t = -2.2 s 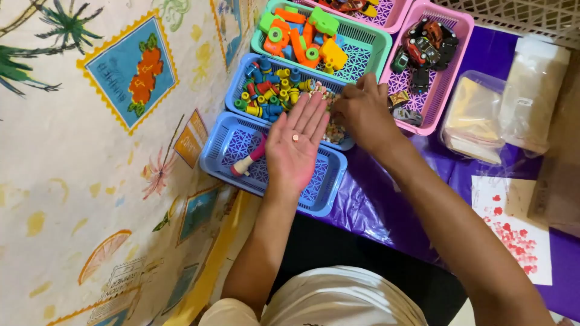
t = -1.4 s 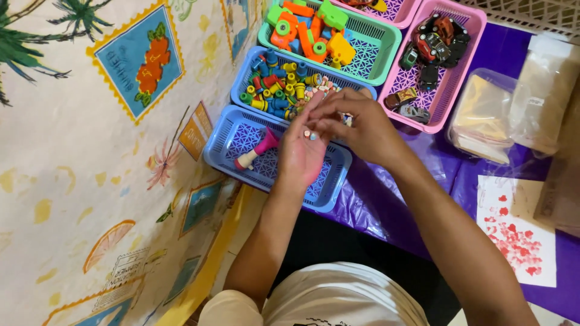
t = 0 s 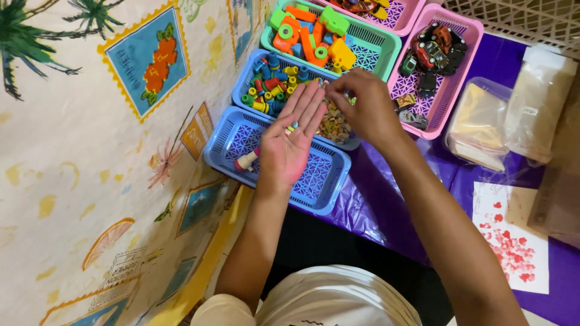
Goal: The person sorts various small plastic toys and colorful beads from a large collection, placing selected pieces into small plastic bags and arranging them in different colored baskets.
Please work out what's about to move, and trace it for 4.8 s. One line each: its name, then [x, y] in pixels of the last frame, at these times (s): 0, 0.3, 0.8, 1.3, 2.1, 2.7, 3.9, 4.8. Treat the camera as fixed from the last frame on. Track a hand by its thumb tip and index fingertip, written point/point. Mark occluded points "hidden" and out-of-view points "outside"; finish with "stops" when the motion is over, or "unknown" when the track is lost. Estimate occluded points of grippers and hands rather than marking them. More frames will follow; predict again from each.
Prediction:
bunch of small pastel beads: [292, 128] [282, 127] [290, 128] [278, 131] [289, 134] [282, 134] [277, 135] [285, 136]
left hand: [295, 115]/[303, 85] [276, 112]/[290, 86] [274, 110]/[295, 85] [270, 111]/[281, 83] [269, 109]/[296, 84] [256, 113]/[283, 84] [272, 113]/[281, 82] [271, 111]/[294, 82]
right hand: [329, 95]/[327, 92] [317, 123]/[314, 118] [306, 120]/[307, 113] [330, 106]/[327, 98] [292, 131]/[292, 108] [325, 105]/[330, 100] [322, 96]/[322, 93] [295, 125]/[298, 112]

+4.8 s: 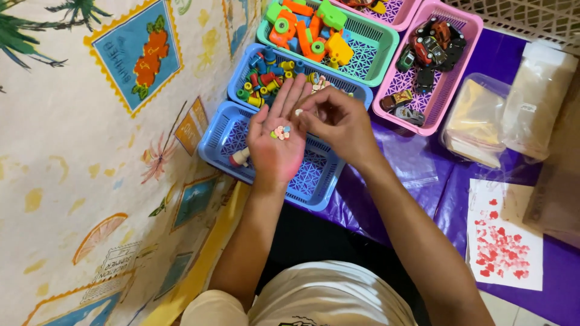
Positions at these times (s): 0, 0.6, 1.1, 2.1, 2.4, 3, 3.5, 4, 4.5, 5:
bunch of small pastel beads: [280, 132] [277, 135] [269, 133] [296, 141] [316, 149] [369, 172] [395, 186] [427, 186] [453, 193] [458, 189]
small clear plastic bag: [408, 160] [408, 160] [408, 160] [408, 160] [408, 160] [408, 160] [408, 160] [408, 160] [422, 161] [422, 162]
left hand: [267, 107]/[290, 78] [255, 108]/[285, 80] [246, 105]/[278, 78] [285, 112]/[311, 86] [303, 121]/[335, 98] [357, 141]/[394, 129] [379, 148]/[419, 141] [398, 149]/[430, 141] [420, 186]/[418, 173] [416, 185]/[418, 179]
right hand: [290, 121]/[293, 108] [346, 85]/[341, 78] [327, 80]/[321, 74] [301, 134]/[298, 129] [337, 157]/[340, 139] [361, 183]/[359, 169] [398, 187]/[399, 182] [425, 187]/[430, 176] [459, 196]/[457, 184] [456, 191]/[461, 179]

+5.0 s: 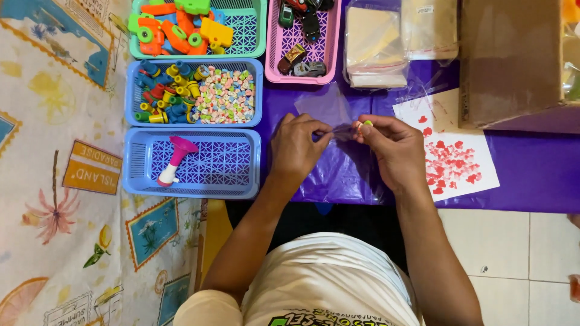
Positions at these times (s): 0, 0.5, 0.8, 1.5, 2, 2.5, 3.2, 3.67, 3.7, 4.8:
bunch of small pastel beads: [363, 126] [354, 142] [356, 145] [354, 151] [355, 152] [362, 154] [365, 149] [360, 151] stops
small clear plastic bag: [328, 112] [330, 123] [343, 143] [343, 130] [348, 141] [350, 152] [362, 164] [362, 165] [362, 165] [362, 152]
left hand: [329, 137]/[328, 132] [337, 149]/[337, 145] [344, 158]/[342, 151] [337, 145]/[337, 138] [341, 147]/[342, 142] [342, 155]/[341, 147] [352, 157]/[347, 145] [351, 155]/[350, 142] [351, 155]/[350, 141] [347, 154]/[340, 142]
right hand: [361, 128]/[364, 115] [351, 146]/[349, 133] [355, 148]/[352, 137] [352, 155]/[348, 151] [356, 155]/[353, 149] [359, 158]/[357, 152] [365, 158]/[363, 144] [366, 150]/[356, 140] [366, 149]/[355, 141] [379, 139]/[383, 142]

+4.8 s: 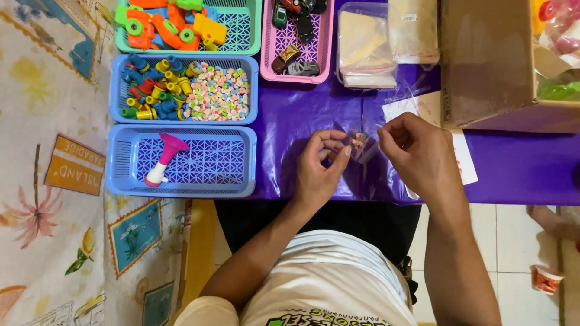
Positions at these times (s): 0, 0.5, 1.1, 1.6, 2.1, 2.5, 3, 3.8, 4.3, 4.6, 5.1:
bunch of small pastel beads: [357, 142] [352, 151] [350, 165] [352, 164] [348, 158] [339, 155] [325, 155] [327, 163] [333, 157] [332, 165] [338, 179]
small clear plastic bag: [361, 147] [355, 157] [342, 148] [335, 144] [334, 138] [327, 133] [326, 128] [344, 139] [348, 130] [335, 133] [339, 161]
left hand: [347, 148]/[341, 136] [352, 178]/[338, 140] [345, 168]/[335, 136] [345, 165]/[338, 141] [344, 159]/[338, 142] [340, 165]/[332, 138] [335, 165]/[327, 138] [324, 157]/[320, 137] [319, 150]/[321, 135] [321, 155]/[316, 147] [332, 172]/[327, 148]
right hand: [379, 133]/[382, 136] [379, 140]/[377, 142] [379, 147]/[375, 128] [363, 154]/[367, 145] [359, 155]/[359, 153] [357, 147]/[358, 146] [360, 146]/[359, 145] [346, 165]/[347, 163] [352, 159]/[353, 158] [352, 165]/[354, 162] [360, 155]/[361, 152]

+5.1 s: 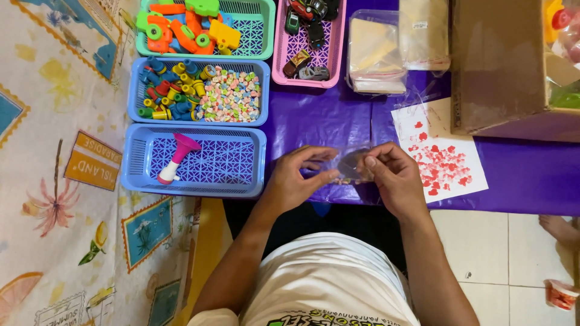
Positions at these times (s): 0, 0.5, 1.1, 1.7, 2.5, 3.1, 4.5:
bunch of small pastel beads: [345, 181] [342, 187] [339, 175] [334, 190] [329, 188] [331, 175] [331, 172]
small clear plastic bag: [347, 164] [345, 169] [340, 167] [340, 176] [345, 171] [338, 157] [340, 149]
left hand: [340, 174]/[335, 150] [325, 151]/[328, 146] [339, 158]/[341, 147] [336, 159]/[343, 155] [334, 165]/[340, 157] [322, 142]/[323, 133] [323, 129]/[322, 120]
right hand: [368, 158]/[369, 156] [368, 163]/[367, 164] [347, 153]/[341, 147] [345, 154]/[342, 152] [365, 148]/[364, 145] [439, 119]/[438, 119] [365, 141]/[369, 129]

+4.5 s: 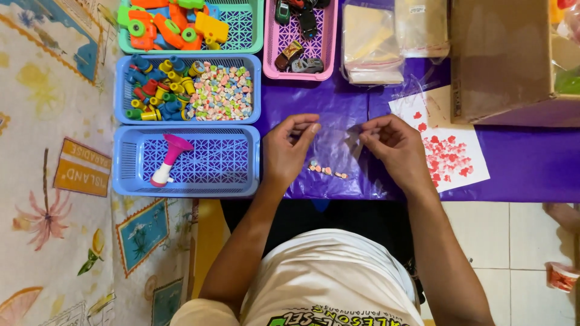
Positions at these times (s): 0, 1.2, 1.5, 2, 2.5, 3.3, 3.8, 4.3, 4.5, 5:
bunch of small pastel beads: [327, 170] [334, 162] [341, 162] stops
small clear plastic bag: [335, 147] [342, 141] [346, 143] stops
left hand: [317, 126]/[316, 117] [334, 137]/[315, 97] [330, 156]/[323, 121] [333, 129]/[323, 107] [335, 123]/[335, 115] [332, 120]/[342, 115] [334, 116]/[341, 113] [340, 121]/[340, 111] stops
right hand: [361, 137]/[365, 124] [373, 133]/[377, 121] [379, 130]/[383, 119] [380, 131]/[383, 119] [379, 131]/[382, 120] [380, 128]/[377, 124] [381, 130]/[375, 126] [382, 131]/[375, 128] [382, 131]/[375, 125] [376, 131]/[375, 124]

